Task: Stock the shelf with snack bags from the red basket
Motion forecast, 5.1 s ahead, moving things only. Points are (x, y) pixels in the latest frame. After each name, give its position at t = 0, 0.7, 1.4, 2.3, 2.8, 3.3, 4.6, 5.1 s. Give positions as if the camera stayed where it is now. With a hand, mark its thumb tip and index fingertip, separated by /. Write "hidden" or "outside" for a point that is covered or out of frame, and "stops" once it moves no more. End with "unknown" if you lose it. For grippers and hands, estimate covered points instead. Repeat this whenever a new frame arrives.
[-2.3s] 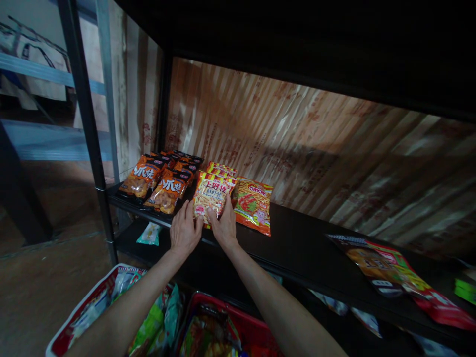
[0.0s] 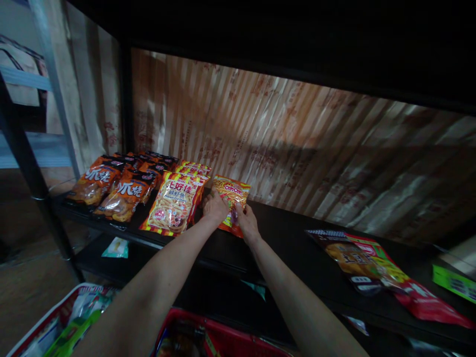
left hand: (224, 199)/(212, 188) (221, 197)/(212, 190) (221, 200)/(216, 199) (223, 201)/(215, 192) (223, 201)/(214, 194) (227, 204)/(216, 192) outside outside
right hand: (237, 203)/(239, 203) (242, 200)/(241, 203) (240, 202)/(240, 207) (242, 203)/(240, 208) (241, 204)/(240, 208) (241, 204)/(246, 203) outside outside

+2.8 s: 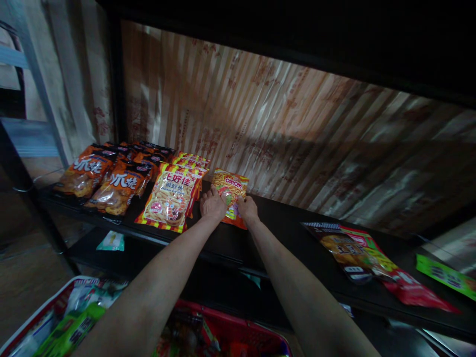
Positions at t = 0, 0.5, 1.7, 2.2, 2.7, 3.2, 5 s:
left hand: (222, 194)/(213, 187) (226, 197)/(216, 185) outside outside outside outside (158, 327)/(184, 341)
right hand: (240, 197)/(239, 201) (241, 197)/(246, 196) outside outside outside outside unknown

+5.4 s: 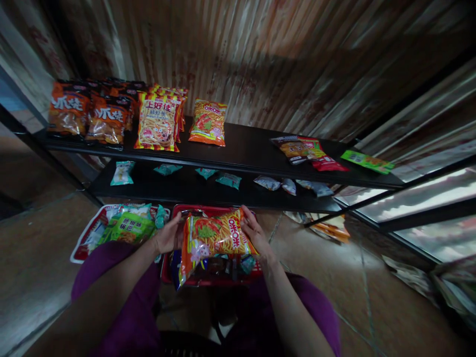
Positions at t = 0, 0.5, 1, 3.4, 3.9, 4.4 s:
orange Mimi snack bag: (216, 239) (212, 242) (208, 222) (201, 228) (205, 230) (205, 229)
left hand: (182, 214)/(198, 221) (196, 239)/(202, 235) (200, 224)/(202, 220) (183, 205)/(186, 208) unknown
right hand: (240, 224)/(243, 207) (238, 216)/(228, 216) (220, 232)/(214, 227) (202, 252)/(207, 253) (207, 251)/(211, 250) (206, 251)/(210, 253)

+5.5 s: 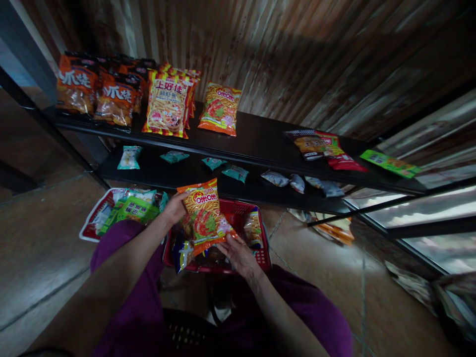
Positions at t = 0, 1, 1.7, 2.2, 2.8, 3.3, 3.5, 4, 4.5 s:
orange Mimi snack bag: (205, 215) (212, 223) (203, 223) (201, 221) (203, 217) (207, 210) (208, 209) (204, 210) (200, 212)
right hand: (227, 237)/(228, 236) (238, 227)/(235, 225) (231, 230)/(226, 227) (227, 237)/(223, 226) (228, 235)/(226, 224) (226, 236)/(223, 222) (225, 236)/(222, 222) (214, 243)/(202, 233) (200, 254)/(194, 239)

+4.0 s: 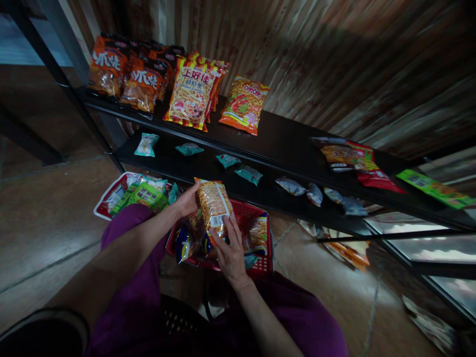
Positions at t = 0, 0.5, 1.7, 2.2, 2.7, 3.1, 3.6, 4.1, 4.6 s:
orange Mimi snack bag: (214, 206) (210, 208) (210, 215) (220, 209) (229, 206) (228, 211) (229, 225) (228, 228) (225, 220)
right hand: (219, 241)/(210, 230) (204, 249)/(201, 234) (223, 234)/(222, 221) (226, 231)/(229, 220) (232, 228)/(236, 217) (242, 221)/(241, 214) (257, 215)/(254, 217) (259, 213)/(255, 221) (244, 217)/(242, 213)

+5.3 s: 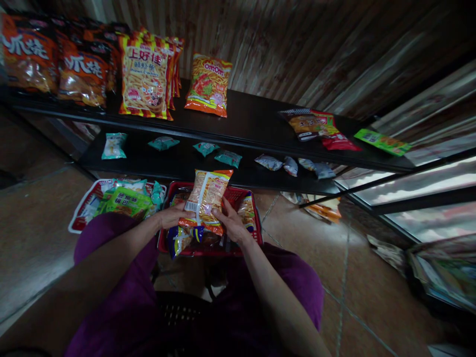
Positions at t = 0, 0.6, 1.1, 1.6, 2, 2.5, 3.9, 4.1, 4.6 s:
orange Mimi snack bag: (206, 200) (203, 197) (199, 194) (198, 195) (202, 195) (202, 193) (207, 213) (203, 218) (198, 218)
left hand: (195, 216)/(201, 208) (197, 203)/(202, 201) (195, 198)/(201, 199) (198, 202)/(201, 196) (200, 204)/(197, 192) (197, 199)/(199, 187) (179, 178)/(186, 182) (183, 181)/(191, 187) (183, 181)/(182, 185)
right hand: (215, 211)/(218, 194) (210, 216)/(219, 191) (210, 216)/(217, 194) (209, 217)/(218, 192) (214, 218)/(211, 195) (214, 218)/(213, 193) (222, 219)/(214, 217) (219, 224)/(208, 219) (213, 225)/(204, 217)

